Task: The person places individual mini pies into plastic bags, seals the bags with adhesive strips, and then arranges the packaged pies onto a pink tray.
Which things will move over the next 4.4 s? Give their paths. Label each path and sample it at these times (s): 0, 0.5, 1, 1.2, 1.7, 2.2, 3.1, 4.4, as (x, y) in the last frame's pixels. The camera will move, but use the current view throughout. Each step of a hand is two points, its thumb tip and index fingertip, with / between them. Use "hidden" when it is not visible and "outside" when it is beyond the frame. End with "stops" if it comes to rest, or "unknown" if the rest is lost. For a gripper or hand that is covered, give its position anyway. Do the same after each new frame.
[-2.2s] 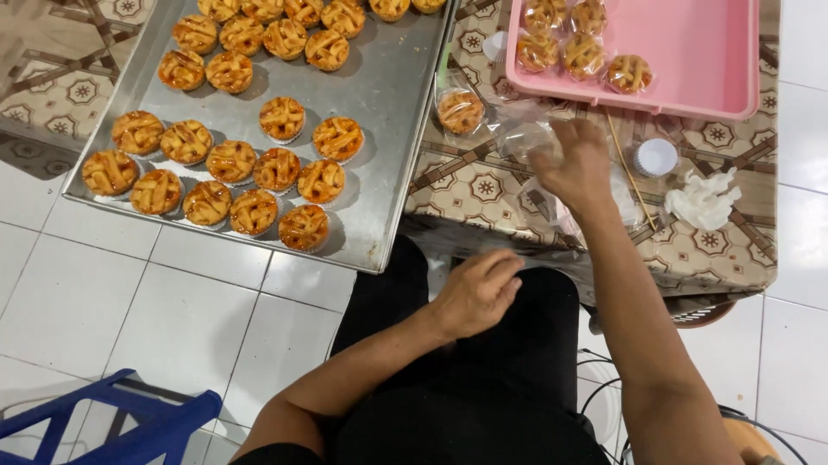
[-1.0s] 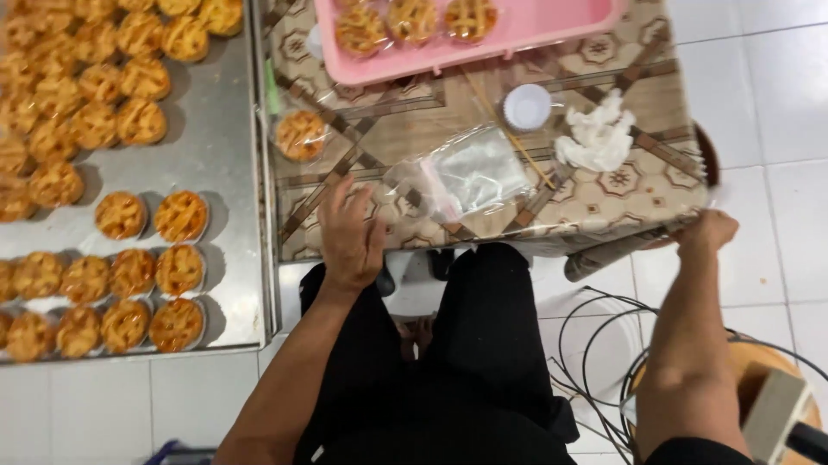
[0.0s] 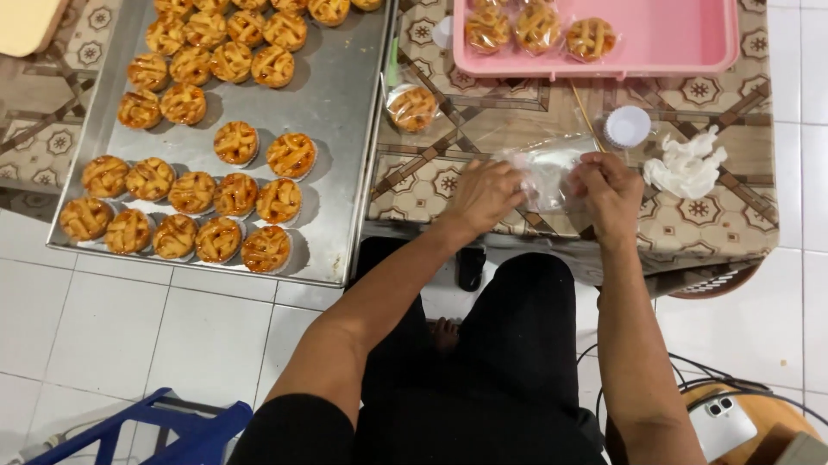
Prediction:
pack of clear plastic bags: (551, 173) (554, 173) (549, 176) (547, 175) (560, 173) (558, 167) (568, 159) (568, 166)
left hand: (530, 197)/(515, 193) (533, 182)/(527, 184) (523, 178)/(514, 186) (529, 183)/(522, 188) (539, 187)/(535, 182) (536, 188)/(537, 170) (558, 190)/(550, 181) (546, 187)/(548, 190)

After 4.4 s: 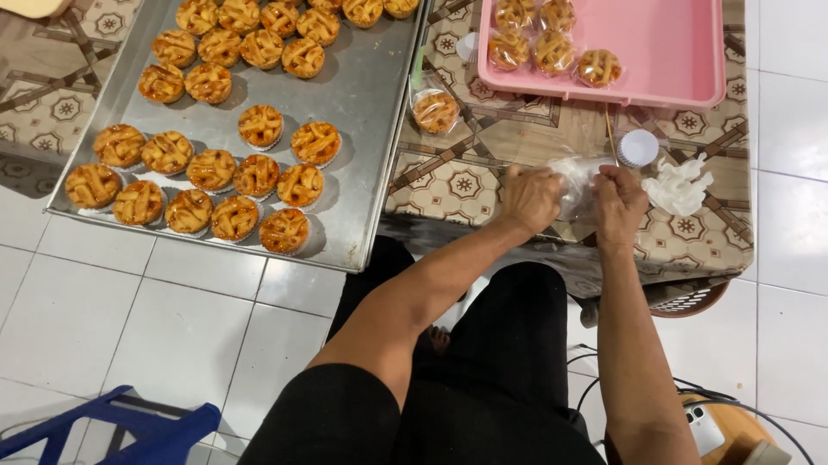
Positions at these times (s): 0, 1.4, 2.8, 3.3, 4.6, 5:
clear self-seal plastic bag: (578, 185) (512, 194) (509, 266) (492, 265) (447, 287) (446, 288)
pack of clear plastic bags: (577, 178) (563, 190) stops
left hand: (554, 197)/(555, 200) (494, 203)/(486, 212) (495, 260)/(469, 275) (499, 321)/(474, 270) (423, 272)/(427, 263) (410, 262)/(403, 276)
right hand: (600, 175)/(596, 167) (542, 209)/(549, 163) (545, 269)/(539, 266) (528, 232)/(519, 225) (462, 290)/(465, 281) (473, 303)/(478, 309)

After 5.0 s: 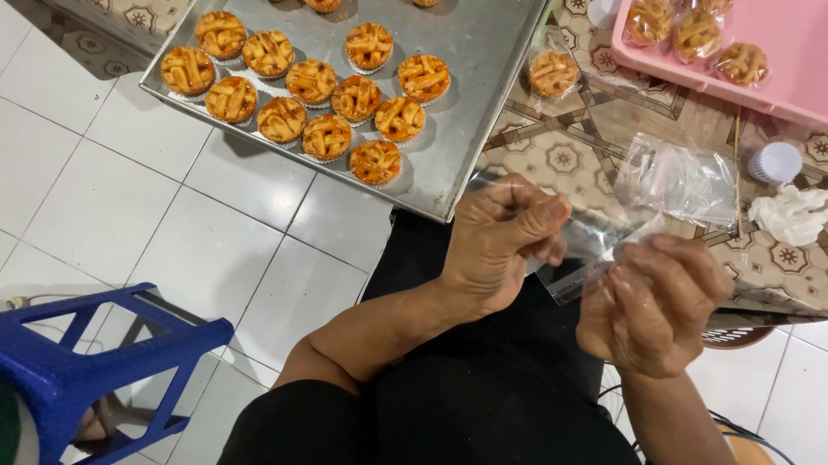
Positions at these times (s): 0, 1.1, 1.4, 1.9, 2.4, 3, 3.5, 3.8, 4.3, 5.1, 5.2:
clear self-seal plastic bag: (589, 245) (763, 274) (819, 287) (769, 296) (783, 307) (784, 305) outside outside outside (770, 269) (770, 266)
left hand: (563, 208)/(541, 223) (721, 265)/(680, 266) (762, 278)/(710, 270) (784, 289)/(784, 292) (819, 329)/(817, 300) (813, 295)/(797, 288) (772, 293)/(748, 326) (768, 279)/(738, 316) (813, 305)/(764, 323) (709, 250)/(698, 261) (697, 237)/(691, 256)
right hand: (605, 269)/(621, 274) (816, 282)/(791, 224) (827, 333)/outside (819, 287)/(817, 242) (826, 304)/outside outside/(827, 271) outside outside outside/(801, 298) (775, 296)/(764, 271) (763, 289)/(762, 264)

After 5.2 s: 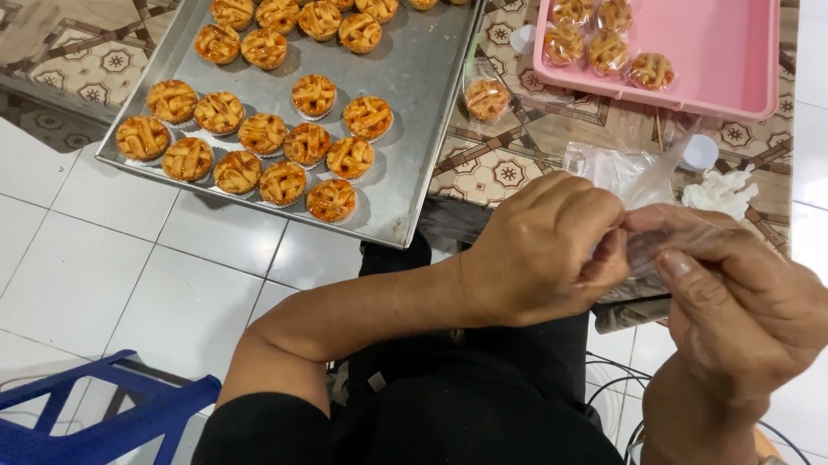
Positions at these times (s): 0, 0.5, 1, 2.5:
clear self-seal plastic bag: (666, 243) (600, 275) (563, 264) (428, 209)
left hand: (603, 227)/(597, 243) (592, 255)/(584, 245) (552, 234)/(534, 228) (422, 198)/(394, 144)
right hand: (670, 264)/(666, 243) (623, 258)/(624, 239) (569, 251)/(569, 267) (413, 254)/(401, 207)

